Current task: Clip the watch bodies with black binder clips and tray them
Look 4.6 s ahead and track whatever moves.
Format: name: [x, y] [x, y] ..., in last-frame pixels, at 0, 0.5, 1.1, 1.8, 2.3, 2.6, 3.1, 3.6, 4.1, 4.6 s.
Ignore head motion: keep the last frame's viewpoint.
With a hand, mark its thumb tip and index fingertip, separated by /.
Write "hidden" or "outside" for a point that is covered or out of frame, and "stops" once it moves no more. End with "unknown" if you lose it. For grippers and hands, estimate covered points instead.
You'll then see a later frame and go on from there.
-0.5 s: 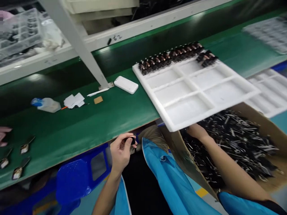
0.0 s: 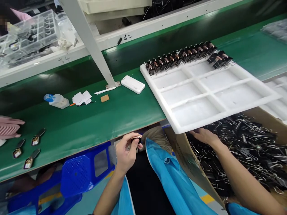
rose-gold watch body: [137, 139] [130, 133] [127, 137] [127, 131] [130, 129] [133, 130] [130, 129] [129, 130] [124, 135] [127, 136]
black binder clip: hidden hidden [135, 138] [134, 135] [135, 135] [135, 139] [131, 136] [123, 137] [113, 138] [118, 139]
black binder clip: hidden hidden hidden hidden hidden hidden hidden [169, 121] [133, 132] [133, 134]
left hand: [137, 139]/[138, 136] [133, 132]/[132, 128] [124, 138]/[128, 136] [121, 134]/[118, 124] [132, 128]/[132, 128] [134, 130]/[130, 123] [131, 129]/[128, 122] [127, 128]/[127, 122] [123, 134]/[126, 129] [127, 136]/[130, 132]

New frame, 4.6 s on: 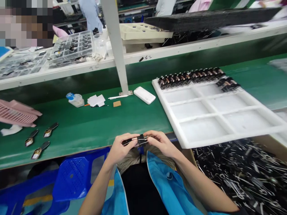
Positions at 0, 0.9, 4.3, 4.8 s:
rose-gold watch body: [136, 141] [219, 80] hidden hidden
black binder clip: [127, 142] [216, 78] hidden hidden
black binder clip: [142, 140] [222, 82] hidden hidden
left hand: [136, 141]/[139, 138] [114, 129]/[108, 122] unknown
right hand: [144, 137]/[140, 137] [217, 85]/[222, 83] unknown

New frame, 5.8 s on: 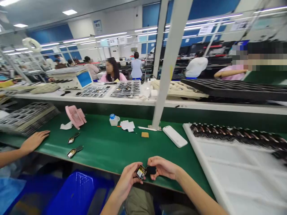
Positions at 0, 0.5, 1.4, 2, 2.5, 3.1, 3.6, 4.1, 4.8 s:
rose-gold watch body: [141, 172] [137, 175] [138, 179] [145, 175] [150, 178] stops
left hand: [138, 163]/[142, 164] [133, 164]/[139, 170] [137, 172]/[136, 176] [143, 172]/[142, 177] [146, 179]/[145, 182] [147, 184]/[147, 185] [149, 186]/[149, 185] stops
right hand: [150, 165]/[150, 166] [143, 162]/[146, 163] [149, 176]/[151, 173] [155, 188]/[151, 176] [156, 190]/[151, 178] [158, 193]/[156, 182] [162, 184]/[158, 180] [159, 188]/[158, 179] [158, 188]/[156, 179]

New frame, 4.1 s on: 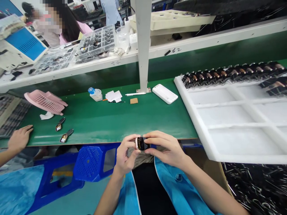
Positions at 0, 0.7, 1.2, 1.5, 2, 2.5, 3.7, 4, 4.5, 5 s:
rose-gold watch body: [139, 143] [138, 144] [138, 144] [138, 143] [139, 144] [139, 145] [139, 145] [139, 145] [146, 152] [146, 145]
left hand: [138, 150]/[138, 148] [138, 151]/[137, 148] [138, 151]/[137, 149] [138, 151]/[138, 148] [139, 151]/[137, 149] [139, 152]/[138, 150] [139, 152]/[138, 149] [138, 151]/[137, 149] [144, 160]/[143, 155] [141, 145]/[144, 142]
right hand: [146, 151]/[144, 143] [144, 151]/[142, 144] [144, 150]/[141, 143] [145, 150]/[142, 144] [144, 150]/[141, 145] [145, 150]/[141, 144] [144, 150]/[139, 147] [143, 151]/[138, 147] [146, 151]/[146, 151] [146, 147]/[144, 145]

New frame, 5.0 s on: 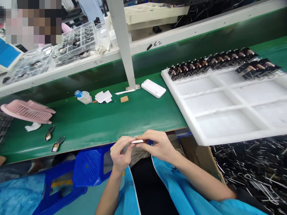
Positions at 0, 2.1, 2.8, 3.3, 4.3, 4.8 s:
rose-gold watch body: [137, 142] [151, 130] [145, 130] [137, 131] [136, 127] [128, 124]
black binder clip: hidden [197, 122] [149, 127] [152, 129] [142, 133] [129, 132]
left hand: [133, 142]/[136, 140] [151, 130]/[148, 125] [143, 133]/[142, 127] [137, 129]/[138, 128] [138, 127]/[135, 122] [130, 123]/[127, 118]
right hand: [137, 144]/[136, 142] [217, 116]/[204, 119] [152, 131]/[156, 131] [156, 126]/[156, 133] [164, 149]/[160, 147] [225, 142]/[231, 142]

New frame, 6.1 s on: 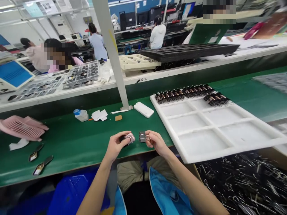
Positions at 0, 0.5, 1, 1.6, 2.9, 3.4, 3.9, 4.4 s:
rose-gold watch body: [130, 138] [133, 144] [137, 146] [215, 97] hidden hidden hidden hidden
rose-gold watch body: [39, 170] [39, 170] [39, 170] [39, 170] [39, 170] [40, 174] [58, 167] [113, 154]
black binder clip: [122, 139] [125, 144] [130, 146] [212, 94] hidden hidden hidden hidden
black binder clip: [143, 137] [139, 145] [143, 148] [217, 100] hidden hidden hidden hidden
left hand: [131, 138]/[130, 133] [135, 146]/[137, 142] [141, 147]/[142, 144] [126, 135]/[120, 129] [115, 156]/[114, 149] [36, 172]/[24, 176] [61, 164]/[58, 164] [115, 156]/[112, 150]
right hand: [148, 133]/[144, 137] [143, 143]/[138, 144] [146, 149]/[141, 143] [213, 101]/[214, 101] unknown

